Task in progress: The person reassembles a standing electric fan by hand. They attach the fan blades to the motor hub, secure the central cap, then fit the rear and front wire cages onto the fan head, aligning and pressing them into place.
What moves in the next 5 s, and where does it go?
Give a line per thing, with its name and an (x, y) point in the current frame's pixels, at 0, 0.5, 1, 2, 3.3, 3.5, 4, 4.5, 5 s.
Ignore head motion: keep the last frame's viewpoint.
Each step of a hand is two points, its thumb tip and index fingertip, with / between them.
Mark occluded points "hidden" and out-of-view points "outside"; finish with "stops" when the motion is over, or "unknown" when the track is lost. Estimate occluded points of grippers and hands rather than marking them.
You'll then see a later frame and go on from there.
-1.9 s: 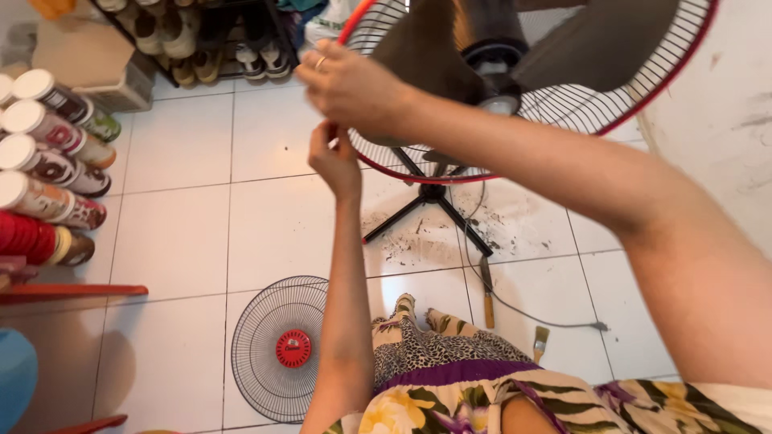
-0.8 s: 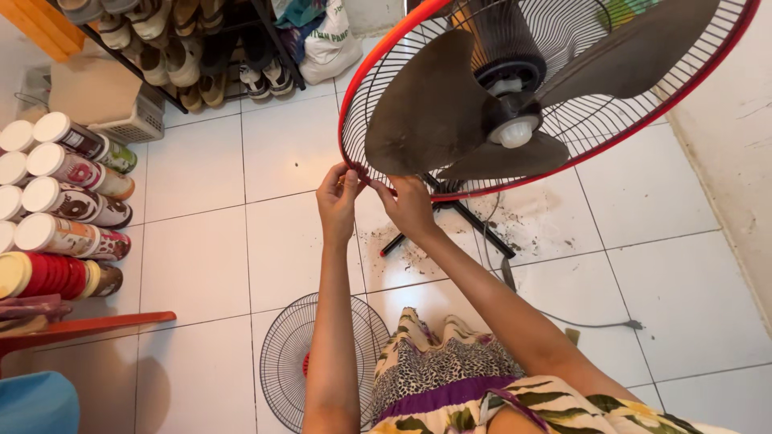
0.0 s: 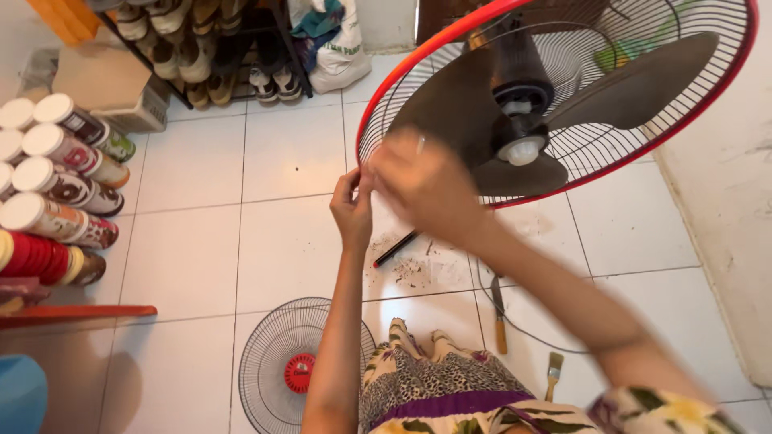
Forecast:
black standing fan with red rim: (519, 139) (533, 132) (523, 134) (517, 130) (521, 112) (532, 113) (503, 124) (506, 128) (522, 134)
left hand: (367, 177)/(364, 168) (371, 152)/(367, 141) (365, 142)/(358, 140) (349, 163)/(360, 161) (369, 174)/(378, 176) (379, 173)/(383, 175) (352, 135)/(357, 131) (372, 146)/(372, 138) (375, 154)/(377, 145)
right hand: (371, 185)/(376, 171) (376, 126)/(386, 121) (360, 123)/(366, 117) (370, 148)/(377, 164) (383, 149)/(387, 182) (389, 163)/(393, 185) (521, 199)/(530, 192) (523, 189)/(525, 189) (468, 213)/(462, 220)

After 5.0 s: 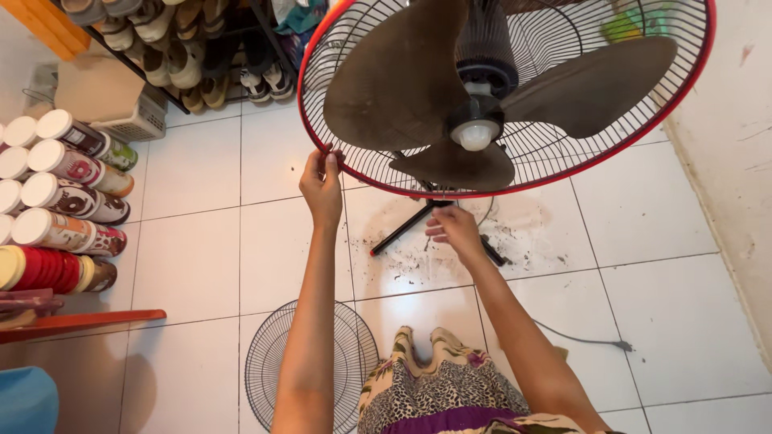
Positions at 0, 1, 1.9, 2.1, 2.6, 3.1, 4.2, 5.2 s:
black standing fan with red rim: (475, 123) (466, 119) (438, 124) (438, 124) (452, 118) (461, 118) (454, 103) (469, 121)
left hand: (329, 154)/(331, 145) (371, 182)/(374, 176) (327, 141)/(286, 126) (321, 46)/(290, 5) (328, 4)/outside (307, 44)/(295, 14) (295, 89)/(293, 75) (323, 142)/(323, 135)
right hand: (441, 208)/(437, 214) (520, 173)/(524, 173) outside outside outside unknown

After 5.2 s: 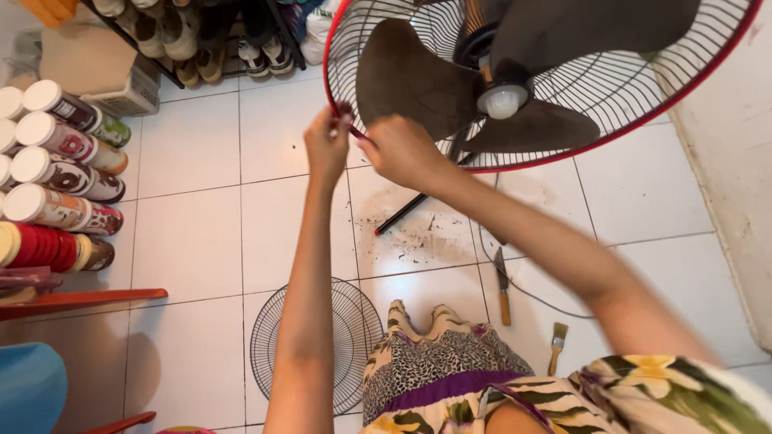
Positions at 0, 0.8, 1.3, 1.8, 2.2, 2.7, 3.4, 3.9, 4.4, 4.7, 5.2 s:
black standing fan with red rim: (501, 92) (498, 88) (498, 88) (498, 71) (504, 65) (498, 78) (501, 77) (495, 93) (523, 57) stops
round wire front grille with red center: (316, 346) (316, 346) (316, 346) (316, 346) (316, 346) (316, 346) (316, 346) (316, 346) (316, 346) (316, 346) (294, 353)
left hand: (348, 115)/(348, 107) (346, 128)/(354, 123) (346, 134)/(359, 133) (350, 136)/(360, 134) (365, 144)/(368, 147) (356, 132)/(358, 133) (357, 119)/(357, 116) (357, 145)/(351, 132) (352, 277)/(363, 284) (353, 361)/(336, 354) (284, 388)/(277, 410)
right hand: (360, 138)/(373, 140) (380, 160)/(381, 163) (362, 134)/(385, 129) (356, 122)/(363, 122) (374, 130)/(386, 129) (337, 104)/(330, 91) (335, 80)/(337, 69) (388, 209)/(400, 201) (421, 282)/(424, 292) (398, 299)/(414, 302) (360, 288)/(378, 289)

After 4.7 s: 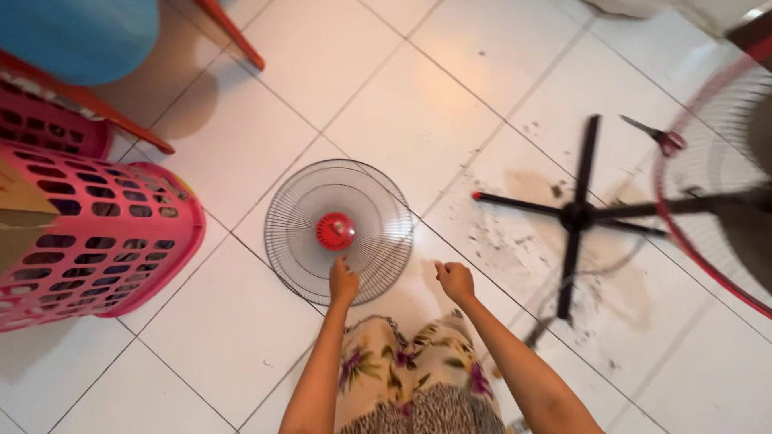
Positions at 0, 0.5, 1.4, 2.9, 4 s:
round wire front grille with red center: (335, 230) (328, 221) (320, 236) outside outside
left hand: (353, 267)/(346, 248) (283, 227)/(261, 234) unknown
right hand: (433, 262)/(440, 276) (409, 219)/(417, 233) (400, 207)/(399, 232) outside outside

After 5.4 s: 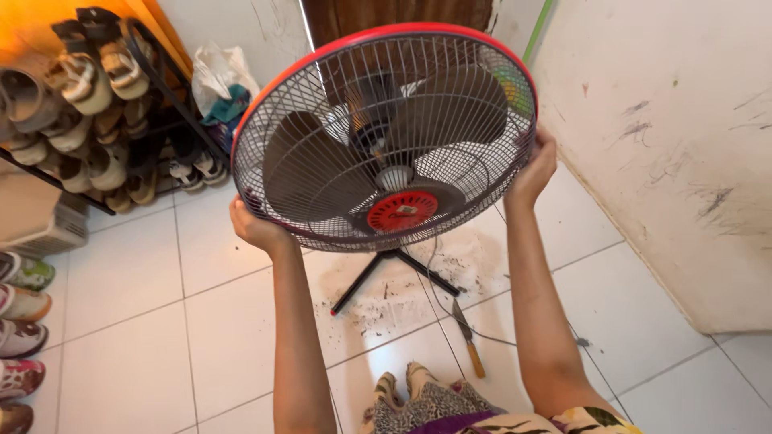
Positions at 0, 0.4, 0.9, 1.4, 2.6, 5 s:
black standing fan with red rim: (392, 166) (384, 162) (376, 166) (379, 167) (384, 180) (400, 166)
round wire front grille with red center: (402, 205) (399, 199) (397, 199) (398, 199) (399, 210) (421, 194)
left hand: (239, 204)/(249, 188) (239, 209)/(247, 194) (238, 212)/(250, 199) (233, 213)/(255, 201) (302, 89)/(293, 89) (320, 69)/(309, 78)
right hand: (547, 139)/(528, 131) (413, 36)/(426, 25) (351, 47)/(376, 31) (357, 49)/(379, 37) (367, 64)/(387, 50) (467, 230)/(422, 215)

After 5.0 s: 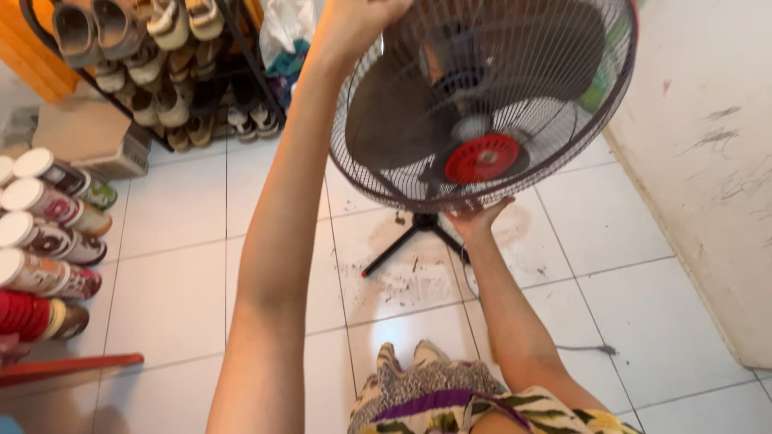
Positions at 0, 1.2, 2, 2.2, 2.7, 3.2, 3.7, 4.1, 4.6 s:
round wire front grille with red center: (481, 153) (467, 161) (471, 163) stops
left hand: outside/(393, 7) (395, 33)/(392, 27) (410, 31)/(432, 19) (429, 23)/(443, 14) (431, 42)/(444, 22) (442, 51)/(437, 41) (440, 39)/(438, 17) (448, 26)/(450, 13) (399, 148)/(323, 85)
right hand: (519, 201)/(472, 179) (480, 0)/outside (437, 98)/(480, 4) (436, 98)/(483, 9) (437, 104)/(481, 18) (438, 107)/(482, 23) (461, 64)/outside (441, 116)/outside (449, 79)/(513, 1)

